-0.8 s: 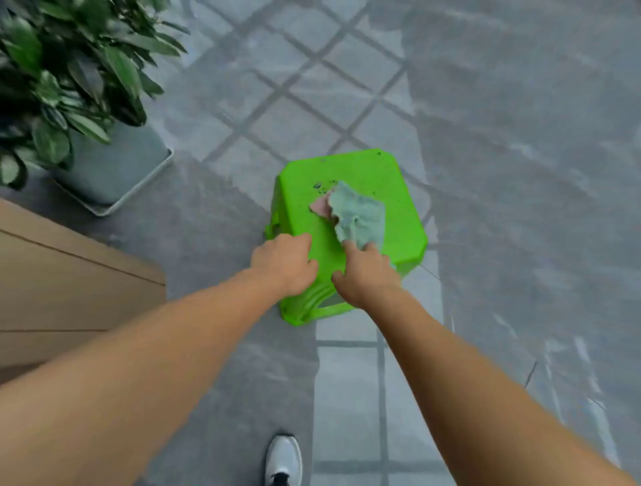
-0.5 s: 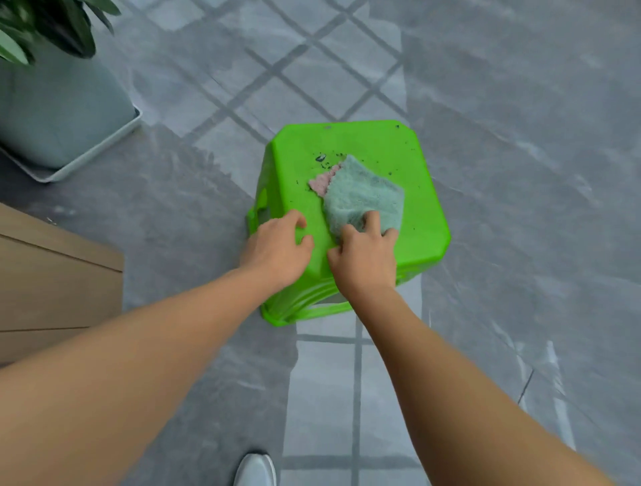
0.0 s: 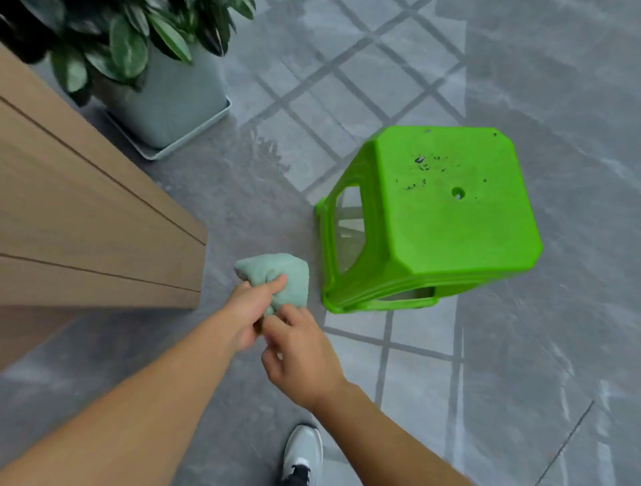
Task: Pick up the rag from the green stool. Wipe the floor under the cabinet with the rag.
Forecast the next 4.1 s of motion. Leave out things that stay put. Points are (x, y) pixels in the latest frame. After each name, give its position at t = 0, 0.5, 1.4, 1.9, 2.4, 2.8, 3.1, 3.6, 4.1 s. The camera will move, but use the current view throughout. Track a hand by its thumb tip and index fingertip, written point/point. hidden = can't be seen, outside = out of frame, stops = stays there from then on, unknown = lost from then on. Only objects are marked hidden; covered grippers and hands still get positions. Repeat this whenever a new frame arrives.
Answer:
green and pink rag: (275, 279) (201, 394) (223, 286) (212, 318) (221, 262) (202, 343) (192, 341) (88, 345) (116, 340)
left hand: (290, 277)/(287, 281) (204, 393)/(203, 385) (206, 359)/(156, 349) (201, 362)/(154, 352) (206, 362)/(156, 351) (201, 366)/(153, 353) (166, 379)/(122, 380) stops
right hand: (275, 345)/(272, 338) (225, 369)/(229, 366) (206, 309)/(217, 266) (201, 347)/(205, 306) (212, 297)/(210, 249) (205, 376)/(188, 333) (196, 357)/(178, 332) (86, 363)/(73, 338) (121, 357)/(105, 335)

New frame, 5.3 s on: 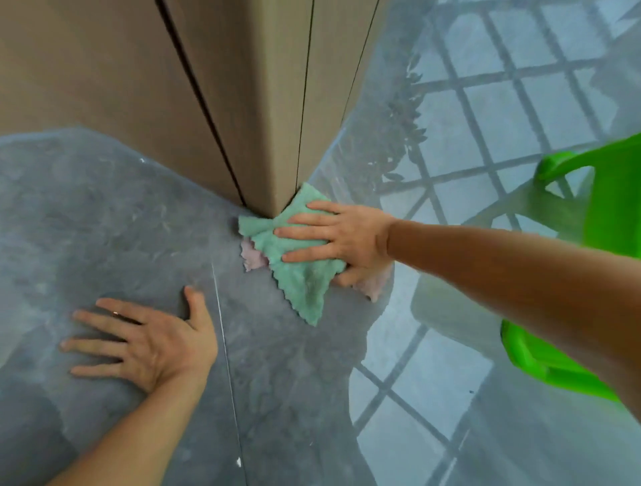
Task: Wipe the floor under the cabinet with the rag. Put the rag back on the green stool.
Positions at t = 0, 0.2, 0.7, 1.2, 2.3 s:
green and pink rag: (301, 251) (342, 197) (334, 203) (277, 298) hidden
left hand: (193, 295)/(112, 310) (191, 296)/(108, 311) (200, 294)/(120, 308) (203, 288)/(158, 292) unknown
right hand: (328, 271)/(285, 246) (355, 220)/(323, 187) (281, 239)/(313, 187) (325, 272)/(338, 261) unknown

